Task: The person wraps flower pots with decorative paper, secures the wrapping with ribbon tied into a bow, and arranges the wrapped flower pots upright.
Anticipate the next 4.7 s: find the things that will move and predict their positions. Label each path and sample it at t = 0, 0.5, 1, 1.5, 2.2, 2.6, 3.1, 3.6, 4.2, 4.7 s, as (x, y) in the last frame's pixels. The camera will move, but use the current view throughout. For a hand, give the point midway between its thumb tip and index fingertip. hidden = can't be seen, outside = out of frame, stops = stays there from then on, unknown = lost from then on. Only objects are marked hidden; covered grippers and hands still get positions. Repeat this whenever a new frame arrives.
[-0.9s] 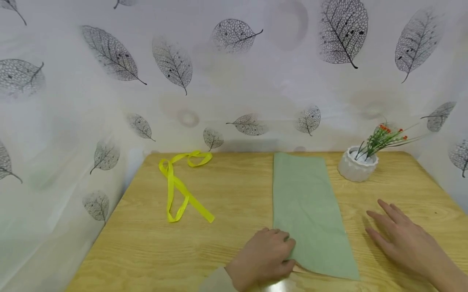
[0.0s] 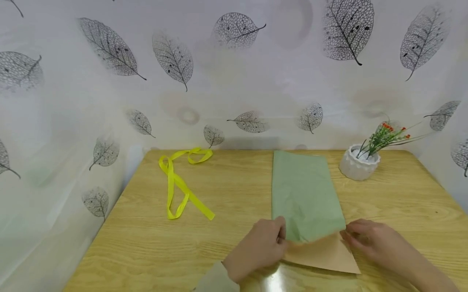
green and tan wrapping paper: (307, 207) (307, 206) (307, 208) (289, 203) (275, 206) (277, 208) (279, 210) stops
left hand: (283, 243) (290, 245) (288, 237) (266, 210) (220, 211) (213, 223) (214, 234) (213, 237) (217, 238) (216, 240)

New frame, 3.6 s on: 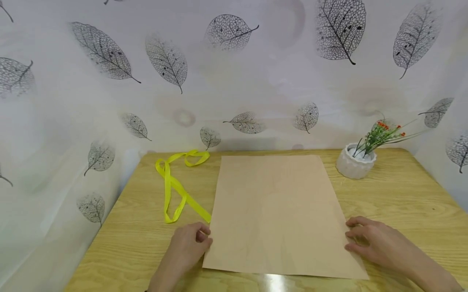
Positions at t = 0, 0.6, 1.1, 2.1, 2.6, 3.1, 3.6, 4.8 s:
left hand: (211, 239) (214, 240) (214, 242) (215, 237) (220, 230) (219, 231) stops
right hand: (346, 245) (348, 245) (347, 245) (350, 231) (376, 183) (374, 164) stops

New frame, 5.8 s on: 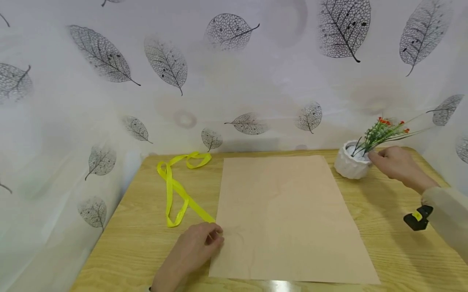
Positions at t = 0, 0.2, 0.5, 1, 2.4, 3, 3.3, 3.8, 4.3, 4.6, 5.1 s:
white pot with orange flowers: (354, 159) (351, 159) (344, 161) (329, 168) (294, 184) stops
left hand: (222, 239) (222, 239) (223, 239) (223, 240) (221, 240) (222, 240) (223, 241) (225, 241) (227, 237) (230, 229) (249, 214)
right hand: (376, 161) (373, 161) (366, 162) (350, 169) (313, 182) (312, 185) (312, 184) (310, 185) (314, 184) (320, 189) (324, 190)

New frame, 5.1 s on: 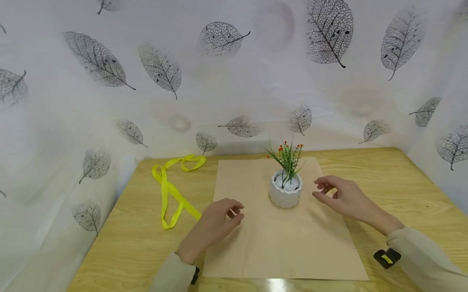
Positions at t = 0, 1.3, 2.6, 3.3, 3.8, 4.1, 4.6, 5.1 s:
white pot with orange flowers: (286, 187) (286, 188) (294, 187) stops
left hand: (243, 214) (255, 214) (281, 193) (289, 190) stops
right hand: (314, 189) (286, 186) (301, 187) (301, 186) (302, 185) (302, 182) (306, 183) (311, 190)

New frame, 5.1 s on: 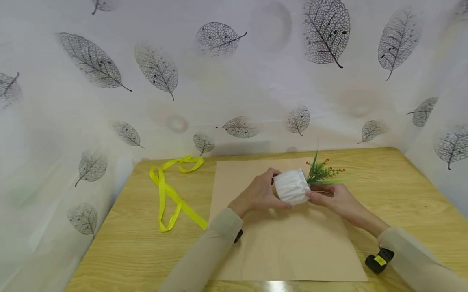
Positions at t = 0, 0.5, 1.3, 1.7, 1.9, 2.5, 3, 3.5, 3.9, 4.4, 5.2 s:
white pot with orange flowers: (292, 187) (292, 188) (295, 191) (298, 193) (300, 192) (303, 193) (299, 193) stops
left hand: (286, 191) (285, 192) (287, 194) (290, 195) (291, 194) (294, 195) (291, 194) (291, 193) (291, 193) (291, 192) (228, 191)
right hand: (309, 190) (330, 200) (305, 191) (307, 192) (309, 192) (311, 194) (308, 194) (308, 193) (305, 193) stops

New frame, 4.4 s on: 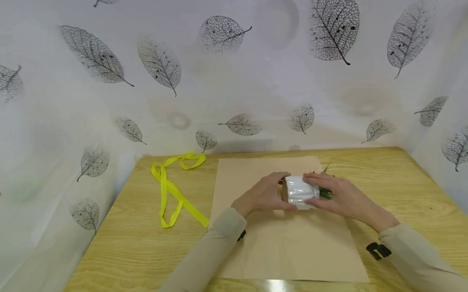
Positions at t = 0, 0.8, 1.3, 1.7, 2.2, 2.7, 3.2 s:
green and tan wrapping paper: (276, 213) (276, 213) (276, 213) (276, 213) (276, 213) (278, 213) (287, 216)
left hand: (294, 191) (230, 189) (219, 199) (219, 202) (222, 198) (232, 170) (255, 163)

